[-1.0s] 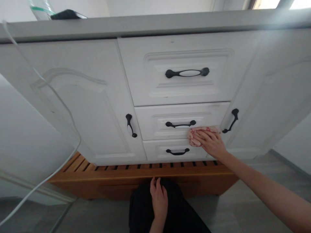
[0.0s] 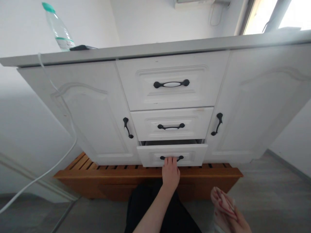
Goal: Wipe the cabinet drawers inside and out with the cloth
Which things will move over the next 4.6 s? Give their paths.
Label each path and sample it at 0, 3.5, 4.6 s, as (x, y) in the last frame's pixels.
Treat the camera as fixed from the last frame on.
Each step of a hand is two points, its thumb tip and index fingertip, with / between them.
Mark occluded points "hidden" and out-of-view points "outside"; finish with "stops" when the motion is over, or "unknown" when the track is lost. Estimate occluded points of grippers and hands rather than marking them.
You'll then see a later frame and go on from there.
pink patterned cloth: (222, 204) (192, 145) (151, 148)
white drawer with black handle: (172, 157) (176, 199) (169, 196)
left hand: (175, 169)/(176, 159) (182, 220)/(185, 211) (178, 218)/(184, 210)
right hand: (225, 208)/(222, 199) (194, 147)/(191, 144) (150, 148)/(148, 147)

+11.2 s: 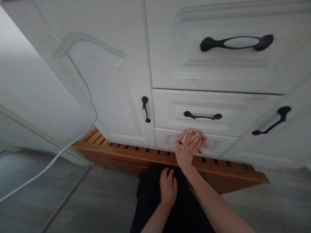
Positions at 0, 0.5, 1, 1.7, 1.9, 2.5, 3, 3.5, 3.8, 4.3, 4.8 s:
pink patterned cloth: (193, 139) (159, 134) (192, 142) (211, 159) (188, 159) (164, 148) (162, 150) (213, 159) (230, 180) (233, 206) (232, 204)
left hand: (171, 179)/(173, 171) (170, 177)/(172, 170) (170, 178)/(172, 171) (170, 178)/(172, 171) (170, 178)/(173, 171) (169, 177)/(171, 169) (169, 176)/(171, 169) (170, 176)/(172, 170) (171, 177)/(172, 170) (220, 208)/(210, 189) (240, 216)/(222, 189)
right hand: (176, 141)/(189, 132) (157, 144)/(147, 139) (195, 149)/(182, 144) (210, 166)/(201, 156) (192, 161)/(185, 153) (162, 149)/(159, 147) (162, 153)/(157, 151) (215, 163)/(204, 159) (233, 187)/(230, 175) (251, 195)/(229, 186) (243, 210)/(228, 193)

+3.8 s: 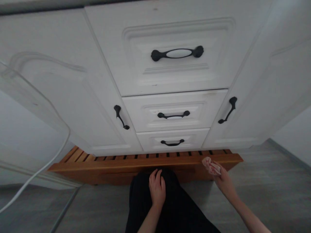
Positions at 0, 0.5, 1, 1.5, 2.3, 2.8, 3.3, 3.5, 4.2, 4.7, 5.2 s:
pink patterned cloth: (211, 166) (211, 188) (207, 187) (218, 197) (243, 195) (233, 183) (235, 188) (233, 185) (227, 189) (228, 196) (231, 198)
left hand: (159, 177)/(161, 171) (200, 194)/(192, 179) (213, 196)/(200, 177) (203, 182)/(203, 178) (218, 195)/(208, 183) (200, 178)/(202, 169) (197, 170)/(201, 172) (195, 166)/(199, 167) (211, 175)/(213, 173) (218, 185)/(215, 165) (213, 185)/(220, 180)
right hand: (214, 172)/(211, 162) (223, 175)/(208, 172) (214, 190)/(206, 178) (224, 186)/(219, 184) (244, 180)/(246, 182) (276, 187)/(270, 184) (274, 196)/(272, 196) (273, 199)/(274, 201) (235, 182)/(236, 185) (228, 184)/(228, 182) (232, 189)/(225, 181)

